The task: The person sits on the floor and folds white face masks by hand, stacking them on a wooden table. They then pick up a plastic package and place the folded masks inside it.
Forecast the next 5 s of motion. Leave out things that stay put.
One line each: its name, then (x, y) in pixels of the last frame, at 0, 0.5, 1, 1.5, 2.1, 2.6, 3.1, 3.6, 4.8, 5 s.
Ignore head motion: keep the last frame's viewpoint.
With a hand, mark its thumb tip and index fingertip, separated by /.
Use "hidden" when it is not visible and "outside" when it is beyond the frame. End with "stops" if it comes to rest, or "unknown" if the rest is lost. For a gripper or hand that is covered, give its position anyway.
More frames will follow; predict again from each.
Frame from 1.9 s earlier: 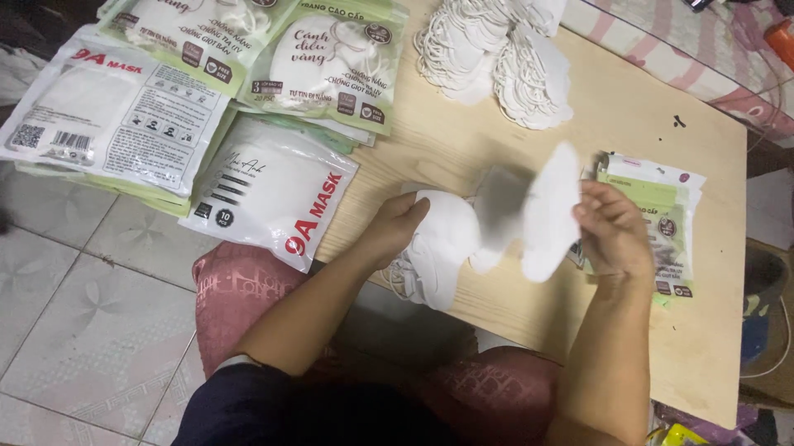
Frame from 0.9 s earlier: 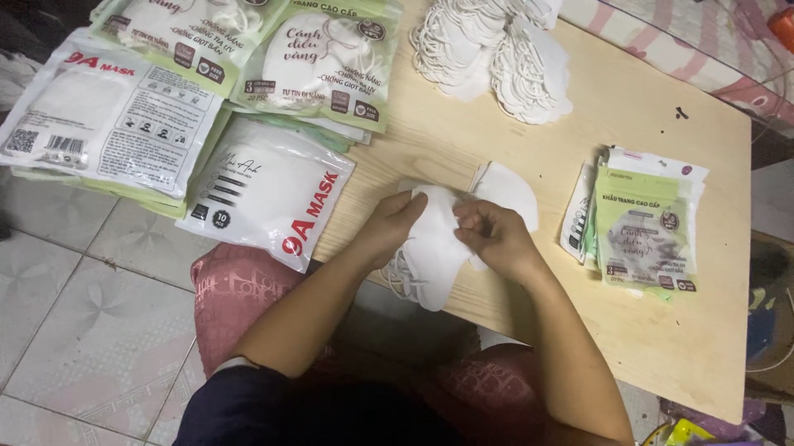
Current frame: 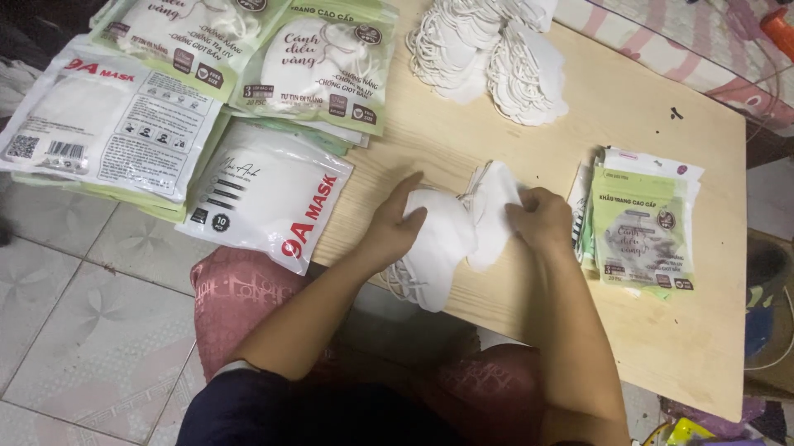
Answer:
white face mask: (495, 213) (480, 223) (437, 244) (439, 249) (442, 244) hidden hidden hidden hidden hidden
white face mask: hidden hidden (492, 200) (496, 216) (511, 206) (473, 232) (446, 240) (448, 239) hidden hidden
white face mask: hidden hidden hidden hidden hidden hidden (504, 188) (503, 202) (442, 232) (437, 235)
left hand: (420, 210)/(416, 176) (416, 182)/(432, 197) (417, 194)/(429, 202) (421, 195)/(433, 207) (421, 195)/(433, 190) (407, 190)/(426, 197) (409, 180)/(432, 198) (415, 186)/(429, 185) (407, 182)/(420, 182) (406, 185)/(420, 185)
right hand: (511, 210)/(519, 200) (488, 209)/(503, 170) (477, 214)/(484, 194) (512, 216)/(534, 196) (546, 197)/(552, 193) (507, 209)/(507, 201) (472, 216)/(472, 213) (512, 207)/(541, 191) (461, 216)/(477, 191) (452, 220)/(469, 193)

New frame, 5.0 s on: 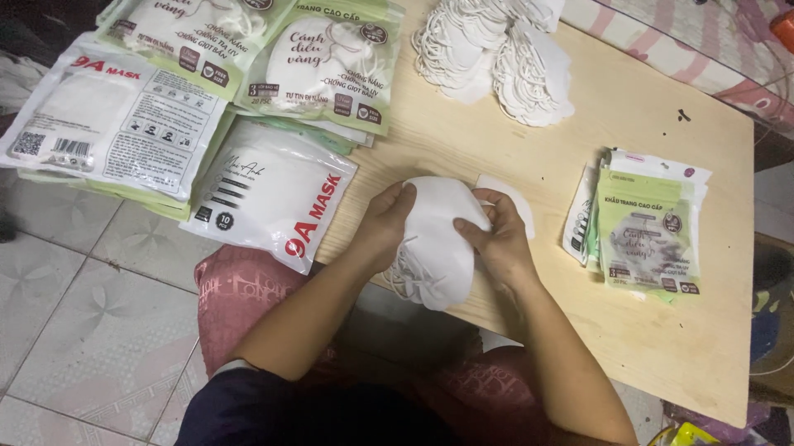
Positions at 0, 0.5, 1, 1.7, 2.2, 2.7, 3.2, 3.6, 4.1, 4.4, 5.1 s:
stack of white face masks: (422, 263) (426, 264) (431, 262) (433, 268) (452, 235) (550, 217) (554, 220) (547, 226) stops
white face mask: (509, 198) (499, 220) (526, 196) (435, 246) (387, 187) (437, 242) (444, 254) (445, 248) (445, 244) stops
left hand: (410, 185)/(424, 186) (413, 187)/(425, 188) (421, 206)/(436, 186) (426, 183)/(430, 191) (353, 150)/(375, 149) (421, 196)/(431, 191) (436, 211)/(451, 205) (431, 204)/(436, 194) (427, 198)/(438, 192) stops
right hand: (456, 221)/(473, 194) (512, 216)/(539, 199) (561, 191)/(564, 184) (451, 220)/(468, 193) (408, 272)/(401, 230) (506, 233)/(506, 196) (531, 208)/(575, 178) (547, 204)/(570, 187) (540, 209)/(572, 183) (537, 208)/(565, 187) (576, 194)/(576, 193)

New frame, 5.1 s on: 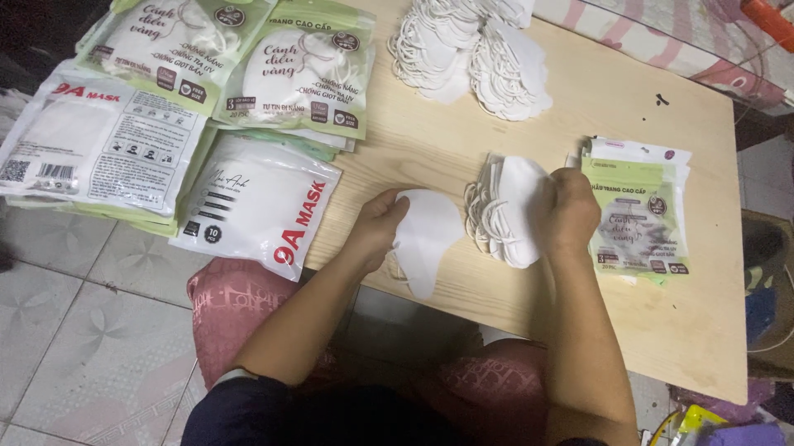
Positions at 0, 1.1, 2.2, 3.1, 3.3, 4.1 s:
white face mask: (521, 207) (432, 242) (426, 235) hidden hidden hidden
white face mask: hidden (522, 202) (517, 199) (432, 237) stops
right hand: (553, 182)/(553, 181) (448, 208)/(454, 202) (548, 178)/(552, 174) (514, 184)/(524, 171) (517, 202)/(554, 174) (537, 189)/(560, 165)

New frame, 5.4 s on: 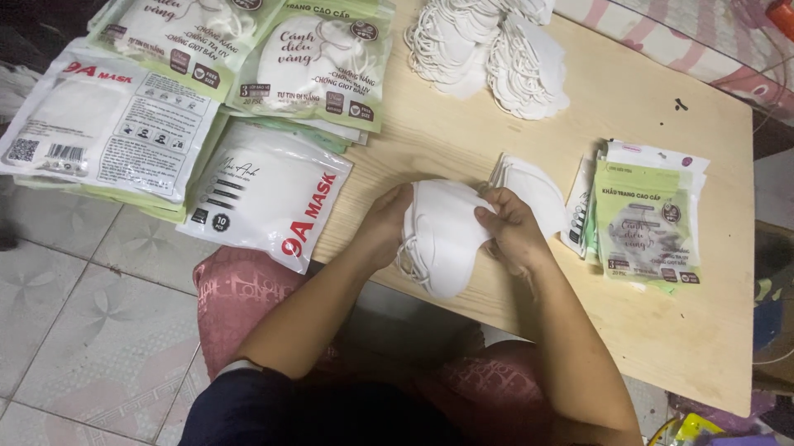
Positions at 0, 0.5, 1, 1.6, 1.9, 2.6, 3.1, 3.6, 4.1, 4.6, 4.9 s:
white face mask: (533, 196) (533, 196) (533, 196) (533, 196) (533, 196) (527, 208) (528, 206) (447, 232) (439, 235) (444, 236) (447, 239)
left hand: (408, 181)/(427, 188) (410, 183)/(427, 187) (411, 178)/(427, 182) (419, 191)/(428, 187) (421, 190)/(430, 187) (421, 191)/(431, 187) (421, 192)/(430, 188) (415, 186)/(427, 184) (422, 193)/(432, 187) (422, 193)/(426, 174) (424, 202)/(441, 189)
right hand: (475, 209)/(476, 203) (466, 208)/(470, 205) (487, 203)/(485, 204) (548, 193)/(572, 174) (536, 207)/(570, 182) (538, 205)/(553, 194) (562, 194)/(564, 189) (462, 210)/(476, 192) (447, 201)/(462, 183) (535, 208)/(560, 189) (549, 195)/(558, 188)

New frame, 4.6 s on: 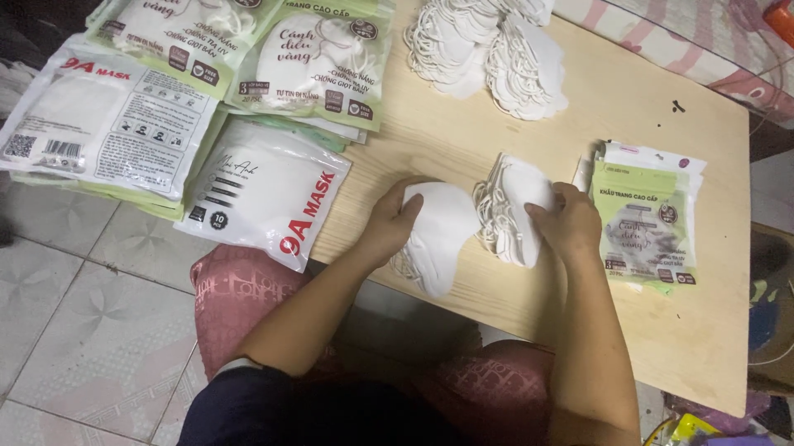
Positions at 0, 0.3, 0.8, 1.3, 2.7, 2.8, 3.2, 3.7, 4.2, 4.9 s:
white face mask: (525, 206) (526, 208) (468, 233) (440, 234) (430, 227) hidden hidden hidden hidden hidden
white face mask: hidden hidden (521, 192) (521, 192) (487, 226) (461, 232) (443, 235) (438, 235) (439, 237) hidden
white face mask: hidden hidden hidden hidden hidden (522, 188) (522, 188) (522, 188) (534, 203) (442, 231)
left hand: (419, 191)/(423, 173) (421, 200)/(438, 187) (430, 186)/(440, 191) (423, 189)/(435, 193) (417, 185)/(435, 187) (418, 185)/(436, 187) (423, 190)/(441, 195) (416, 188)/(432, 190) stops
right hand: (532, 207)/(557, 188) (546, 194)/(555, 187) (487, 201)/(489, 193) (536, 192)/(541, 183) (514, 189)/(519, 184) (492, 196)/(495, 190) (467, 201)/(469, 196) (527, 201)/(561, 177) (554, 186)/(569, 177) (461, 201)/(469, 194)

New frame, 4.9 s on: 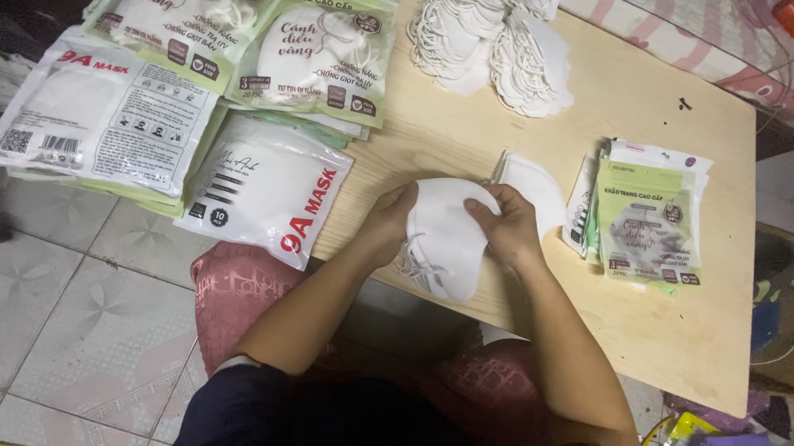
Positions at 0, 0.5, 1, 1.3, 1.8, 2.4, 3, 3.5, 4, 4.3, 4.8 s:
white face mask: (536, 192) (536, 192) (532, 206) (538, 199) (452, 236) (441, 236) (446, 239) (445, 241) hidden hidden hidden
white face mask: hidden hidden hidden hidden (531, 198) (531, 198) (530, 205) (530, 202) (455, 235) (445, 239) (452, 243)
left hand: (414, 181)/(433, 189) (422, 192)/(435, 193) (426, 193)/(437, 195) (422, 191)/(434, 193) (419, 183)/(439, 191) (421, 187)/(429, 183) (423, 197)/(435, 184) (430, 207)/(438, 202) (434, 183)/(446, 206) (431, 196)/(437, 212) (441, 206)/(448, 196)
right hand: (466, 200)/(473, 193) (535, 189)/(559, 171) (541, 200)/(572, 175) (572, 178)/(575, 175) (469, 201)/(472, 197) (545, 192)/(570, 175) (535, 206)/(578, 175) (571, 183)/(577, 179) (482, 199)/(483, 200) (475, 201)/(478, 200) (531, 203)/(563, 183)

